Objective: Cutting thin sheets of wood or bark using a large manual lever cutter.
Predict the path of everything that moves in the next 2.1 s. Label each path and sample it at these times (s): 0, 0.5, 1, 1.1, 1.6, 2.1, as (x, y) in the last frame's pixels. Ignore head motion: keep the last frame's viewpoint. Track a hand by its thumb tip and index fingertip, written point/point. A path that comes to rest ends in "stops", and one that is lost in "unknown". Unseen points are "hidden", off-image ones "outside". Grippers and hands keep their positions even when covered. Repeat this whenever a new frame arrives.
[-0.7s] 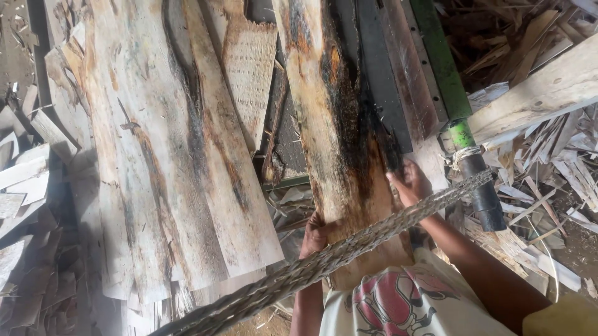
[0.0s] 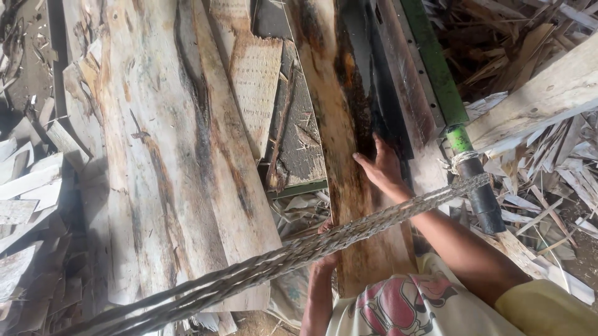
long wood veneer sheet with black and orange stain: (350, 145) (350, 127) (365, 124) (362, 122) (372, 115) (373, 107)
left hand: (343, 226)/(346, 214) (339, 209)/(336, 192) (363, 222)/(360, 209) (362, 225)/(356, 206) (369, 211)/(368, 204) (362, 196)/(362, 178)
right hand: (356, 154)/(377, 132) (470, 196)/(450, 181) (458, 205)/(467, 200) (465, 201)/(468, 186) (451, 209)/(452, 182) (453, 211)/(451, 179)

